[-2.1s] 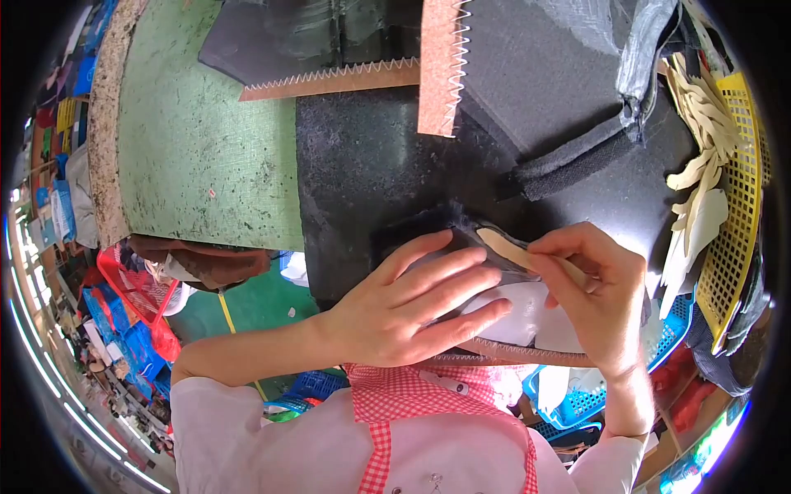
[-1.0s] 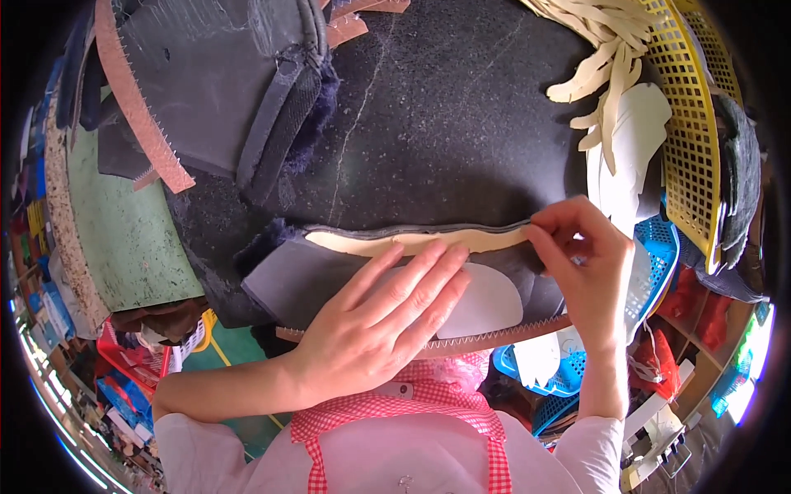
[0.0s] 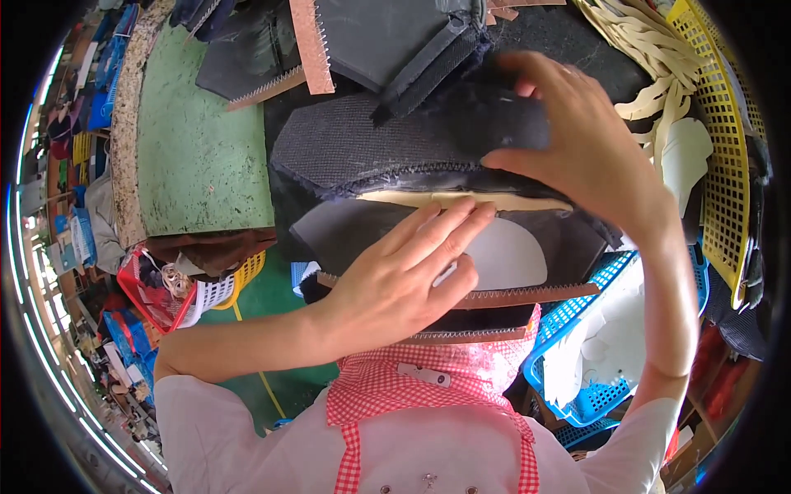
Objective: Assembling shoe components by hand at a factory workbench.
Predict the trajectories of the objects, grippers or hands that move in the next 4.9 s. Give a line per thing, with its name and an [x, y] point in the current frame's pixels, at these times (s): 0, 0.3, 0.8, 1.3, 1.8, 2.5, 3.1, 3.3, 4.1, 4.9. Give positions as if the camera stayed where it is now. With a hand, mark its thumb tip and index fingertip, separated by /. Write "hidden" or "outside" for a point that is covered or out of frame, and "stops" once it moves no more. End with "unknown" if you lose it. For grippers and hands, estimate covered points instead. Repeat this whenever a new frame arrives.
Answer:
dark fur-lined shoe upper: [445, 222] [437, 255] [425, 252] [433, 260] [440, 246] [415, 317] [417, 301] stops
bunch of beige foam strips: [645, 56] [645, 56] [645, 56] [645, 56] [645, 56] [645, 56] [652, 63] [644, 51] [656, 52] outside
stack of white heel stiffeners: [684, 158] [684, 158] [684, 158] [684, 158] [684, 158] [684, 158] [673, 170] [678, 170] [670, 184] [672, 189]
left hand: [447, 280]/[449, 263] [432, 314]/[447, 281] [352, 205]/[359, 182] [365, 220]/[394, 177] [491, 256]/[520, 212] [423, 365]/[466, 339] [614, 128]/[629, 133] [556, 37]/[587, 48] [616, 45]/[624, 7] [618, 225]/[657, 201]
right hand: [513, 138]/[517, 89] [510, 268]/[507, 254] [508, 281]/[463, 205] [442, 291]/[425, 251] [557, 242]/[557, 201] [603, 281]/[577, 259] [639, 231]/[649, 205] [641, 232]/[653, 209] [640, 230]/[644, 221] unknown

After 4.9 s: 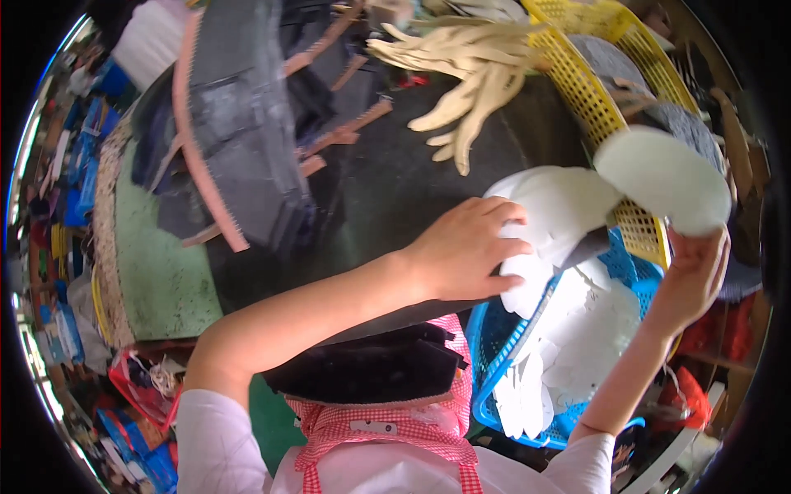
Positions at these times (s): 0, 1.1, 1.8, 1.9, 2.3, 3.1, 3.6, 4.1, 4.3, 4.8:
dark fur-lined shoe upper: [237, 114] [262, 112] [352, 223] [355, 234] [348, 315] [326, 332] [330, 299] [258, 276] [324, 305] [342, 301]
white heel stiffener: [662, 177] [534, 201] [392, 228] [399, 227] [353, 354] [350, 298] [307, 309] [265, 319] [325, 322] [323, 316]
stack of white heel stiffeners: [550, 222] [505, 217] stops
left hand: [509, 274]/[541, 238] [267, 186]/[242, 168] [331, 257]/[339, 243] [342, 295]/[345, 242] [292, 365]/[312, 340] [331, 289]/[333, 274] [290, 297]/[297, 265] [305, 386]/[323, 346] [354, 448]/[366, 442] [444, 147]/[437, 109]
right hand: [716, 241]/[707, 214] [496, 250]/[501, 215] [391, 258]/[422, 212] [392, 265]/[423, 225] [407, 307]/[426, 271] [373, 300]/[376, 295] [369, 321]/[323, 301] [287, 301]/[280, 249] [330, 295]/[312, 247] [490, 145]/[472, 131]

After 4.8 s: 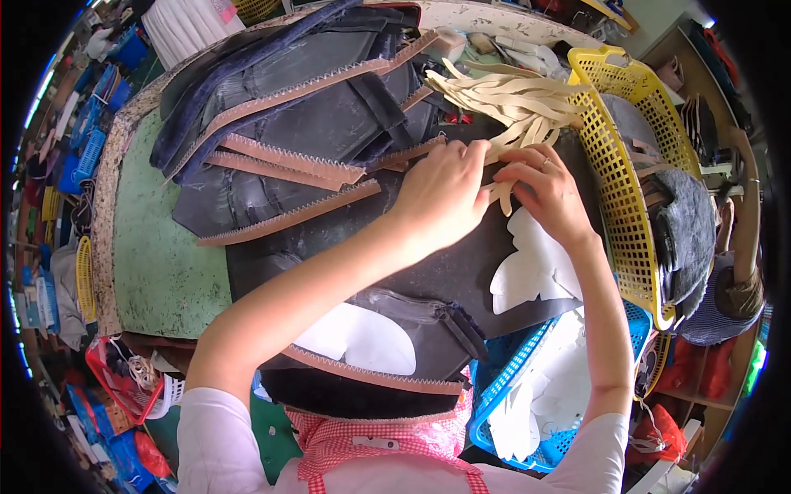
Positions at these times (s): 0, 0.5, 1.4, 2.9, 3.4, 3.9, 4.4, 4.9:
bunch of beige foam strips: [513, 105] [515, 116] [512, 121] [512, 123] [512, 127] [515, 128] [517, 121] [510, 115]
left hand: [481, 187]/[480, 150] [495, 182]/[498, 190] [487, 189]/[485, 187] [487, 206]/[492, 205] [463, 198]/[473, 188] [459, 188]/[463, 175] [490, 181]/[487, 160] [488, 180]/[487, 162]
right hand: [518, 189]/[505, 174] [508, 189]/[507, 169] [503, 176]/[499, 169] [502, 200]/[502, 189] [555, 168]/[546, 171] [571, 162]/[555, 160] [525, 182]/[512, 162] [513, 177]/[508, 165]

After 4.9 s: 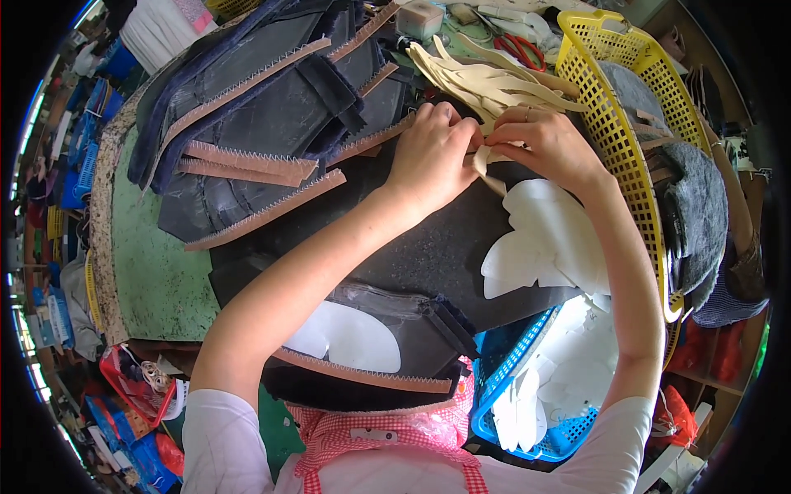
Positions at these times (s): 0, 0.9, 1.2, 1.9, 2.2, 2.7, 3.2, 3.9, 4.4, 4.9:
beige foam strip: hidden hidden hidden hidden [492, 144] [585, 100] [538, 118] [585, 117] [560, 126] [523, 128]
left hand: [476, 158]/[472, 139] [479, 149]/[469, 123] [479, 148]/[474, 107] [476, 151]/[475, 104] [473, 148]/[474, 108] [475, 153]/[486, 137] [480, 159]/[498, 122] [479, 150]/[496, 122] [480, 152]/[495, 124] [482, 152]/[489, 127]
right hand: [502, 153]/[496, 141] [493, 143]/[492, 133] [494, 148]/[492, 137] [498, 139]/[498, 127] [505, 137]/[506, 123] [557, 89]/[549, 90] [509, 135]/[523, 110] [571, 106]/[565, 108] [528, 132]/[535, 117] [522, 132]/[540, 119]

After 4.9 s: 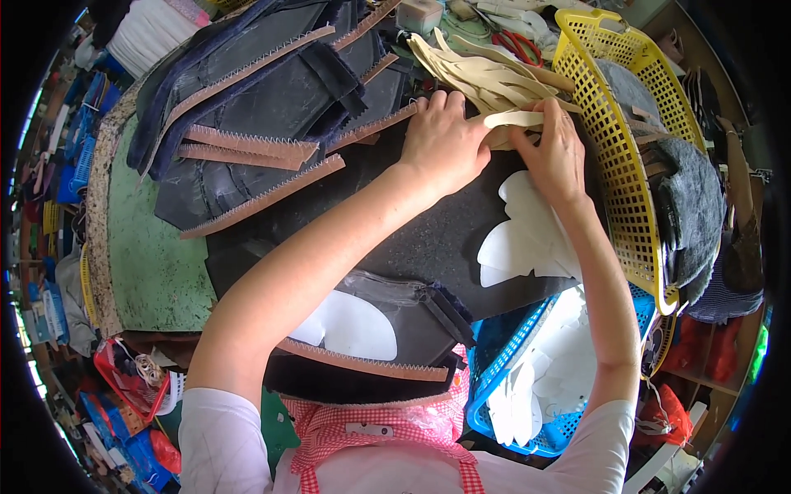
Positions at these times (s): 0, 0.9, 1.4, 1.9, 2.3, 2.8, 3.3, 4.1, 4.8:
dark fur-lined shoe upper: [352, 310] [352, 310] [352, 310] [348, 316] [366, 341] [367, 337] [370, 343] [378, 337] [371, 331]
bunch of beige foam strips: [492, 82] [497, 85] [495, 114] stops
white heel stiffener: [334, 325] [334, 325] [334, 325] [334, 325] [334, 325] [334, 325] [334, 325] [334, 325] [396, 339]
beige foam strip: [519, 120] [561, 93] [474, 176] [565, 227] [342, 331] [355, 307] [375, 302] [380, 298] [372, 294]
left hand: [478, 143]/[485, 118] [486, 142]/[495, 111] [476, 178]/[475, 164] [302, 344]/[324, 304] [319, 361]/[330, 344] [308, 349]/[328, 322] [369, 378]/[391, 329] [385, 313]/[403, 287] [365, 374]/[385, 327]
right hand: [518, 124]/[536, 112] [549, 102]/[562, 93] [462, 264]/[445, 193] [547, 240]/[534, 231] [346, 331]/[347, 318] [371, 313]/[373, 301] [423, 302]/[437, 286] [461, 300]/[477, 287] [420, 344]/[412, 314]

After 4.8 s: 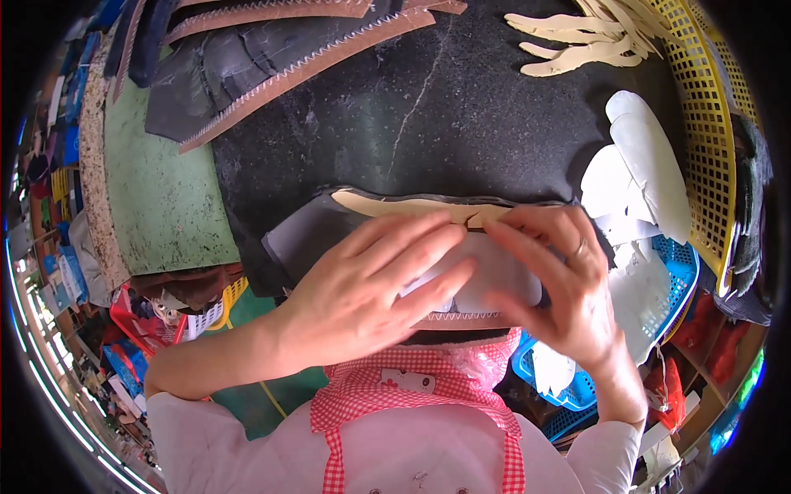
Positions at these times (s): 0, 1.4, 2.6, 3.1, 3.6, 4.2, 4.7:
dark fur-lined shoe upper: [426, 257] [429, 280] [435, 244] [427, 255] [404, 320] [415, 308] [415, 308]
white heel stiffener: hidden hidden hidden hidden [643, 138] [631, 128] [621, 119]
stack of white heel stiffeners: [637, 170] [637, 170] [637, 170] [637, 170] [637, 170] [608, 153] [598, 145]
left hand: [425, 315]/[463, 258] [347, 311]/[347, 267] [506, 266]/[522, 189] [421, 309]/[496, 261] [405, 382]/[437, 351] [582, 216]/[594, 208] [578, 208]/[597, 201]
right hand: [501, 282]/[502, 242] [490, 281]/[488, 274] [557, 233]/[569, 173] [588, 240]/[560, 218] [642, 177]/[647, 155] [625, 124]/[645, 131] [607, 120]/[630, 126]

